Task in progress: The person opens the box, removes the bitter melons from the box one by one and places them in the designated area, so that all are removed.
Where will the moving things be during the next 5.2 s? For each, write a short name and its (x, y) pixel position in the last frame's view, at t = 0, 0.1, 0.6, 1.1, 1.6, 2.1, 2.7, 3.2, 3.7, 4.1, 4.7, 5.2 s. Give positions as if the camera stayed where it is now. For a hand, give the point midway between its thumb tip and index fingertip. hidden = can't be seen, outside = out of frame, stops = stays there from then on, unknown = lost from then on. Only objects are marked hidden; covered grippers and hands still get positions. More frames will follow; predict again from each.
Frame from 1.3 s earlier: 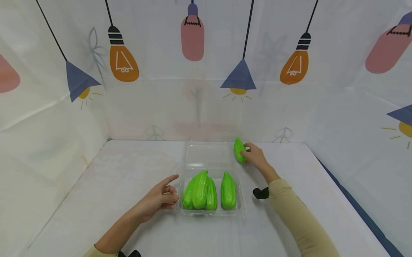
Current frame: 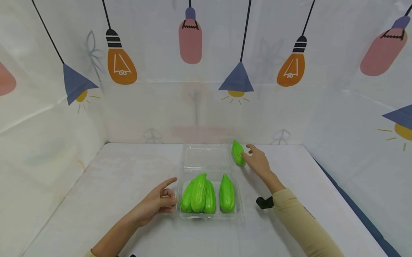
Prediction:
right hand: (246, 150) (246, 149) (243, 148) (234, 150) (216, 162) (203, 176) (194, 184) (191, 188) (190, 189) (190, 189) (192, 187) (194, 183)

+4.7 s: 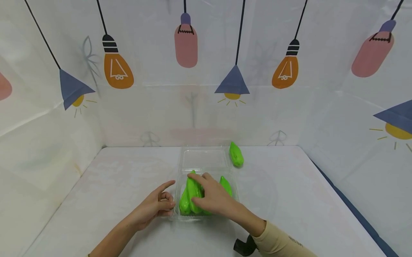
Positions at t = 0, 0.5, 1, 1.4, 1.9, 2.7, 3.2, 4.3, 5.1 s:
green bitter melon: (194, 192) (196, 188) (200, 183) (208, 176) (215, 171) (229, 161) (236, 156) (248, 152) (247, 154)
right hand: (190, 189) (191, 185) (198, 180) (208, 172) (215, 168) (231, 158) (239, 152) (252, 148) (252, 149)

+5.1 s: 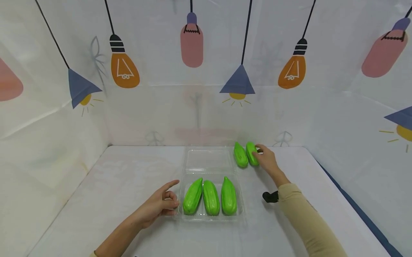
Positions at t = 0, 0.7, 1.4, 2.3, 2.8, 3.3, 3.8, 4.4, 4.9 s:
right hand: (257, 149) (256, 151) (258, 151) (249, 151) (235, 160) (224, 174) (223, 187) (219, 203) (219, 200)

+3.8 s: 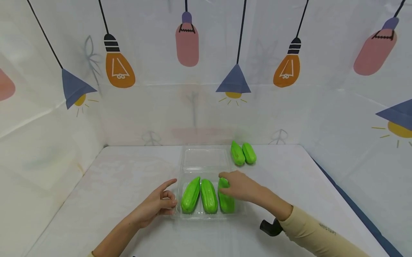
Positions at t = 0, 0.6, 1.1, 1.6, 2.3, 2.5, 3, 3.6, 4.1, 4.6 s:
green bitter melon: (226, 197) (222, 199) (222, 198) (222, 194) (223, 183) (225, 176) (229, 167) (239, 158) (246, 151) (254, 147)
right hand: (220, 186) (216, 201) (216, 199) (219, 195) (222, 182) (224, 175) (229, 166) (240, 156) (249, 151) (258, 147)

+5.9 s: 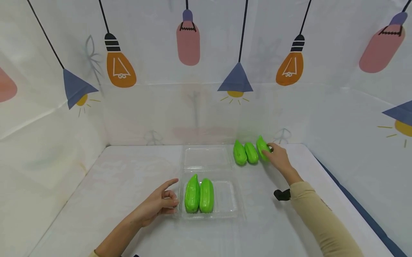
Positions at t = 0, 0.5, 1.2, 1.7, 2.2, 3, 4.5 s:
right hand: (268, 148) (266, 150) (268, 151) (271, 151) (270, 149) (236, 161) (201, 195)

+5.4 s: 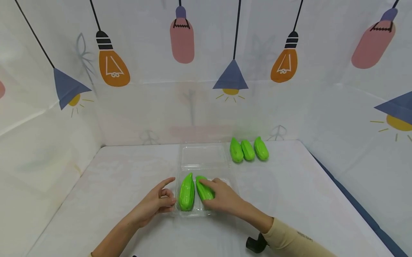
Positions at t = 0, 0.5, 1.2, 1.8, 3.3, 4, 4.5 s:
green bitter melon: (205, 192) (206, 190) (208, 186) (213, 182) (234, 157) (248, 149) (258, 145)
right hand: (202, 194) (204, 193) (207, 189) (214, 186) (237, 158) (253, 150) (263, 146)

